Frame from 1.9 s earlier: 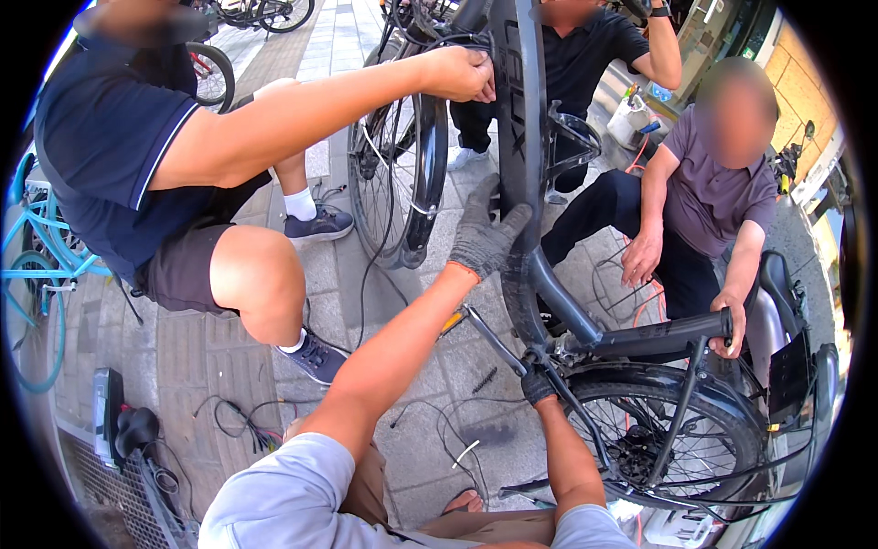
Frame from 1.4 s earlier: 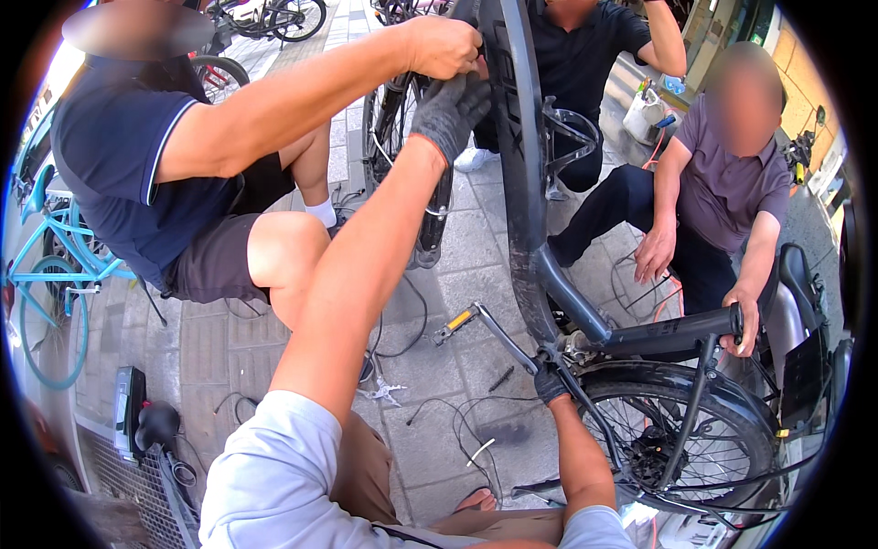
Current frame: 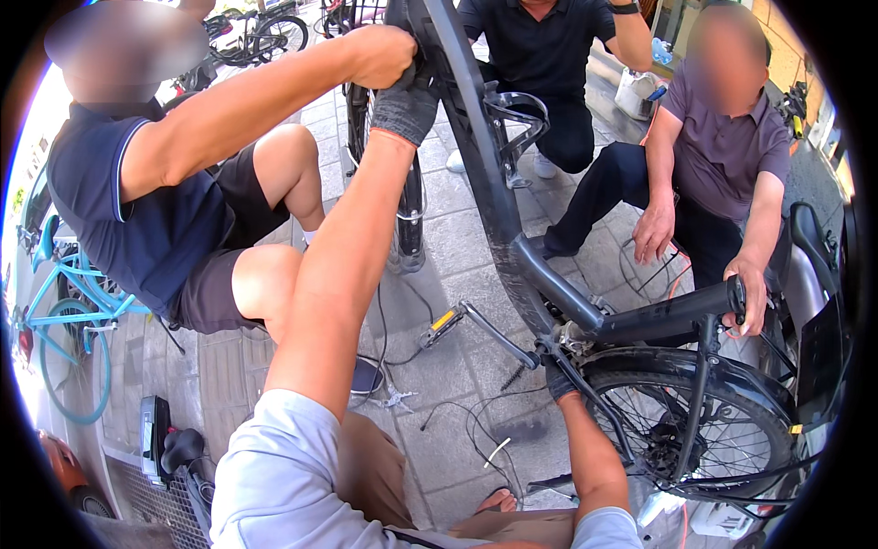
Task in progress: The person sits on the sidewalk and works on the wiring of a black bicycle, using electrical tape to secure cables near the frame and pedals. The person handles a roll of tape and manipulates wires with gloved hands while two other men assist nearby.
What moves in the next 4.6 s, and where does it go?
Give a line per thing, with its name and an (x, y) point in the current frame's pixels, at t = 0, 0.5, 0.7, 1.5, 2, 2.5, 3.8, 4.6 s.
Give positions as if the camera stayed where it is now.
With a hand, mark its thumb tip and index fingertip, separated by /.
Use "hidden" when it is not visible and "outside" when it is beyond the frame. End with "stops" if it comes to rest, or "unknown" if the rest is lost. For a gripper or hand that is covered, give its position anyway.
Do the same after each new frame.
long black cable: (380, 295) (382, 289) (392, 300) (384, 300) (380, 300) (380, 299) (383, 309) (345, 154)
left hand: (410, 60)/(411, 46) (409, 56)/(417, 41) (420, 54)/(427, 40) (438, 58)/(426, 43) (420, 54)/(424, 39) (414, 44)/(423, 35) (409, 52)/(418, 47) (407, 63)/(420, 63)
right hand: (546, 349)/(557, 330) (543, 352)/(547, 334) (532, 355)/(536, 342) (544, 352)/(551, 345) (538, 344)/(547, 343) (537, 348)/(548, 344) (543, 357)/(544, 347) (539, 357)/(540, 354)

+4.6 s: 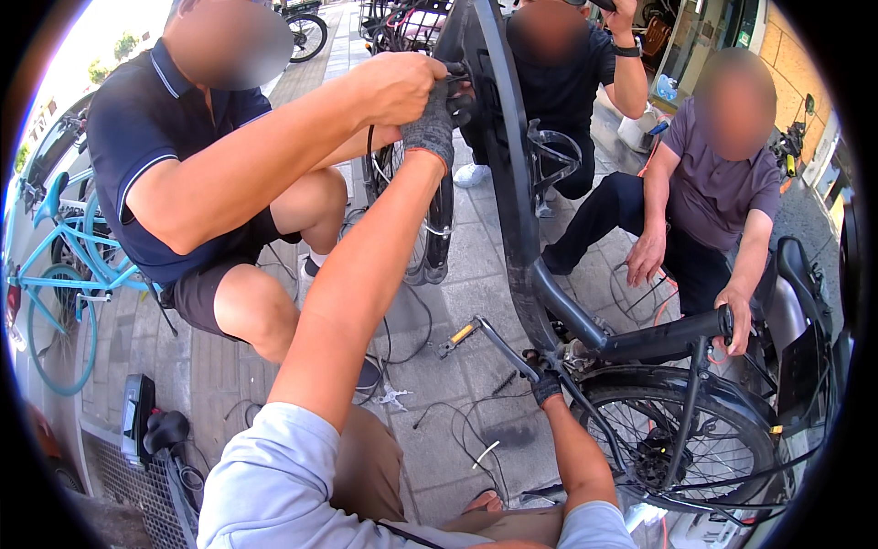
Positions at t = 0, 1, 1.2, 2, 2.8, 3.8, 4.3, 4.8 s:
long black cable: (373, 158) (382, 285) stops
left hand: (443, 78)/(454, 79) (517, 211)/(500, 195) (529, 223)/(508, 205) (528, 222)/(511, 203) (526, 220)/(511, 203) (530, 222)/(505, 201) stops
right hand: (526, 367)/(526, 365) (527, 346)/(523, 347) (539, 353)/(534, 349) (538, 355)/(534, 351) (540, 353)/(534, 352) (545, 359)/(538, 363) (547, 360)/(540, 367) (547, 365)/(557, 355)

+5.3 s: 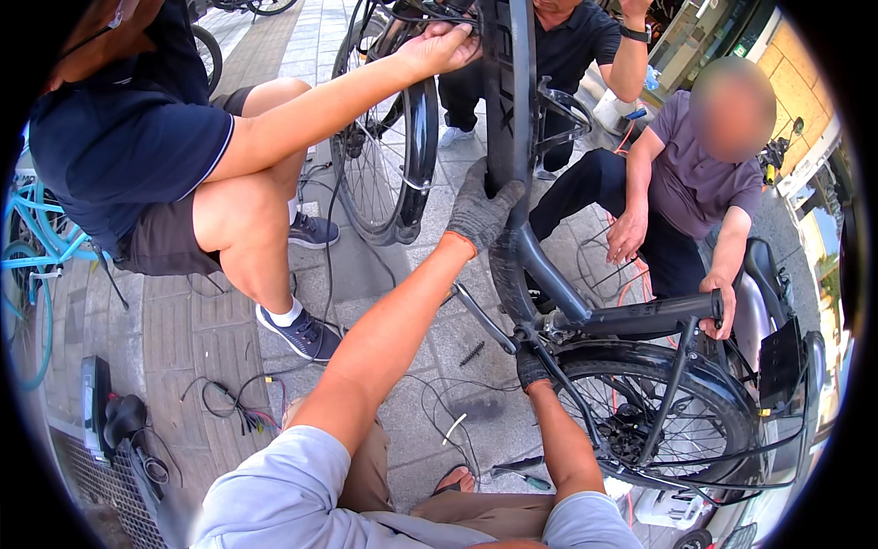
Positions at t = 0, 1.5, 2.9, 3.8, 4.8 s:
left hand: (523, 186)/(501, 163) (527, 184)/(505, 160) (523, 185)/(502, 161) (521, 190)/(503, 168) (505, 198)/(483, 171)
right hand: (519, 342)/(532, 329) (519, 342)/(514, 341) (508, 337)/(510, 327) (509, 339)/(506, 332) (488, 325)/(489, 316)

